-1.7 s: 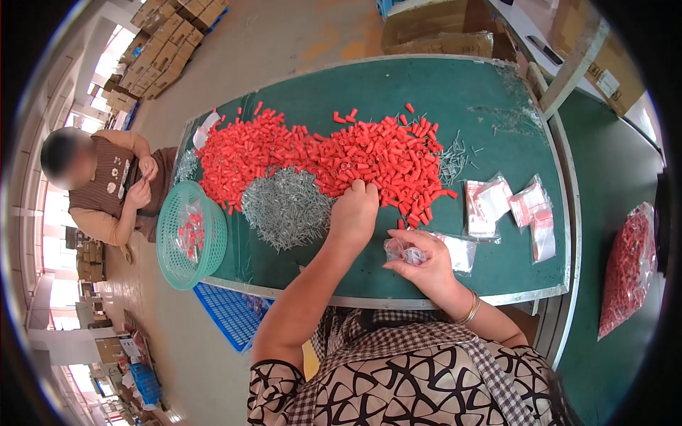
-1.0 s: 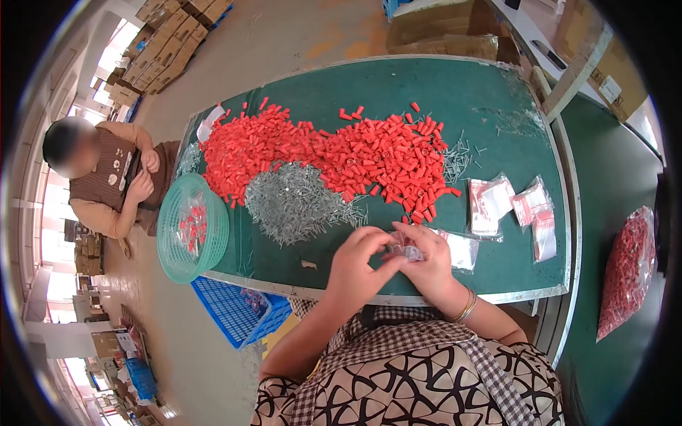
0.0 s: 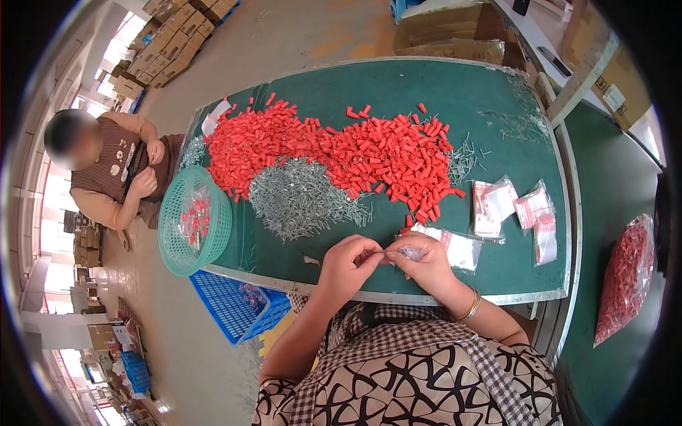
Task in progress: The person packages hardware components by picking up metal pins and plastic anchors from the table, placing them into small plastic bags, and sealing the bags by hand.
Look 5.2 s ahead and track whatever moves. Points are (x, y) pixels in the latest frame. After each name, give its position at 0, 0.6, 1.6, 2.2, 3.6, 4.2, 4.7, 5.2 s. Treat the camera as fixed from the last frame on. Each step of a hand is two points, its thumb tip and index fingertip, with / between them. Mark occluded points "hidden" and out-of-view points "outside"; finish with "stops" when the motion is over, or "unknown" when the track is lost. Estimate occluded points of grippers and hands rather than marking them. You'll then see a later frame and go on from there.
small clear zip bag: hidden hidden (392, 244) (373, 237) (376, 261) (382, 242) (391, 239) (382, 237)
bunch of folded clear zip bags: (412, 252) (413, 251) (415, 244) (417, 241) (410, 256) (406, 263) stops
left hand: (378, 257)/(378, 252) (372, 259)/(369, 256) (387, 254)/(382, 244) (358, 248)/(360, 243) (372, 256)/(370, 250) (376, 253)/(372, 256) (382, 253)/(379, 254) (370, 252)/(366, 253)
right hand: (390, 256)/(387, 255) (392, 252)/(391, 252) (398, 251)/(388, 229) (397, 244)/(388, 230) (388, 261)/(386, 260) (387, 259)/(394, 258) (389, 259)/(398, 257) (385, 266)/(390, 247)

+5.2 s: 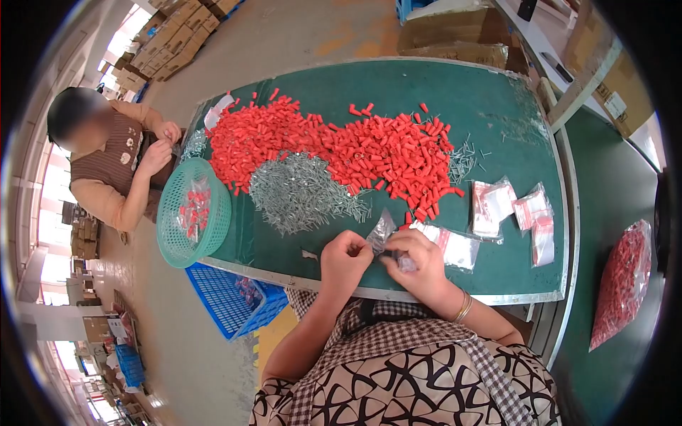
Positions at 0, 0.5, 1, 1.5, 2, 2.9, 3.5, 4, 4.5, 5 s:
small clear zip bag: (382, 232) (377, 262) (385, 256) (387, 254) (386, 255) (384, 252) (384, 254) (400, 253) (407, 240) (405, 242)
bunch of folded clear zip bags: (406, 263) (395, 270) (406, 260) (408, 258) (408, 258) (404, 256) (406, 258) (422, 254) (434, 238) (428, 245)
pinch of metal pins: hidden hidden hidden hidden (366, 199) (371, 239) (368, 244) hidden hidden hidden
red plastic anchor: hidden hidden hidden hidden hidden hidden hidden hidden (408, 229) (406, 245)
left hand: (368, 248)/(364, 249) (366, 264)/(364, 263) (356, 225)/(356, 219) (357, 220)/(356, 217) (356, 214)/(356, 212) (371, 243)/(372, 240) (364, 246)/(364, 236) (374, 191)/(373, 188) (387, 239)/(398, 221) (386, 194)/(381, 186)
right hand: (384, 261)/(390, 242) (377, 279)/(374, 248) (379, 277)/(380, 243) (382, 275)/(383, 243) (382, 274)/(383, 245) (378, 269)/(381, 238) (379, 273)/(381, 241) (393, 273)/(390, 240) (410, 247)/(405, 217) (397, 260)/(398, 228)

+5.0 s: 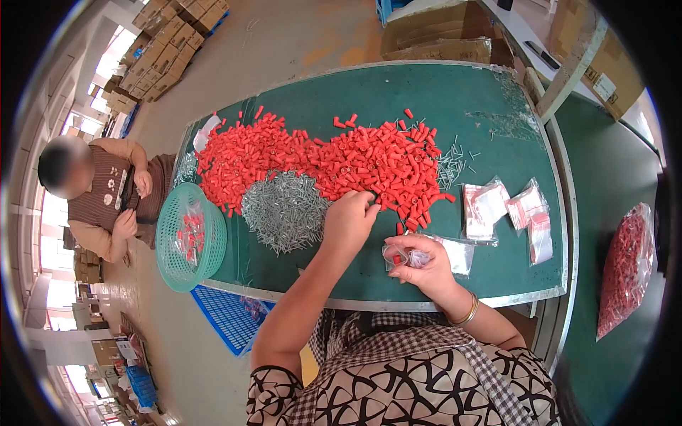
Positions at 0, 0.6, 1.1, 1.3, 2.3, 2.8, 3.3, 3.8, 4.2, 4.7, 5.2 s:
small clear zip bag: (395, 257) (391, 257) (385, 256) (381, 261) (371, 269) (181, 251) hidden hidden hidden hidden hidden
small clear zip bag: hidden hidden hidden hidden hidden hidden hidden (386, 259) (365, 258) (370, 268) (370, 270)
bunch of folded clear zip bags: (419, 258) (411, 259) (402, 264) (404, 261) (402, 263) (400, 254) (397, 255) (398, 256) (401, 251) (396, 263) (397, 264)
red plastic anchor: (396, 259) (394, 258) (383, 264) (379, 265) (371, 271) hidden hidden hidden hidden hidden hidden
left hand: (375, 207)/(370, 199) (364, 258)/(370, 248) (383, 268)/(379, 259) (366, 268)/(365, 263) (357, 269)/(353, 266) (190, 272)/(190, 264) (380, 269)/(378, 257) (375, 264)/(374, 260) (345, 257)/(347, 258) (359, 273)/(357, 258) (361, 269)/(362, 264)
right hand: (388, 275)/(387, 242) (381, 274)/(386, 240) (379, 269)/(381, 240) (380, 268)/(379, 248) (380, 266)/(381, 262) (384, 265)/(374, 254) (385, 266)/(368, 242) (383, 267)/(365, 244) (389, 252)/(380, 249) (375, 274)/(373, 275) (374, 273)/(371, 270)

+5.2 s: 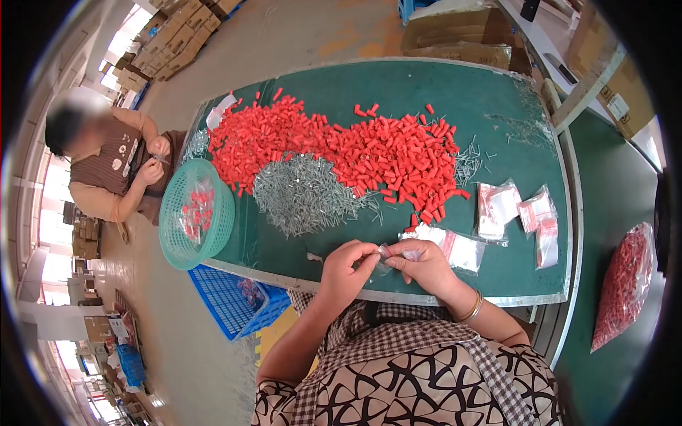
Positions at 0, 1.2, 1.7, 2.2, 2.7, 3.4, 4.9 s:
small clear zip bag: (384, 258) (383, 254) (369, 242) (377, 236) (383, 240) (384, 244) (378, 270)
bunch of folded clear zip bags: (411, 255) (416, 252) (405, 264) (403, 266) (402, 265) (398, 260) (393, 276)
left hand: (376, 257)/(376, 251) (367, 243)/(364, 237) (378, 257)/(376, 253) (373, 253)/(373, 252) (377, 257)/(373, 255) (374, 259)/(371, 258) (369, 272)/(367, 273)
right hand: (387, 261)/(384, 259) (391, 255)/(390, 258) (390, 260)/(387, 254) (390, 261)/(388, 256) (389, 261)/(392, 260) (388, 262)/(394, 262) (377, 287)/(371, 254)

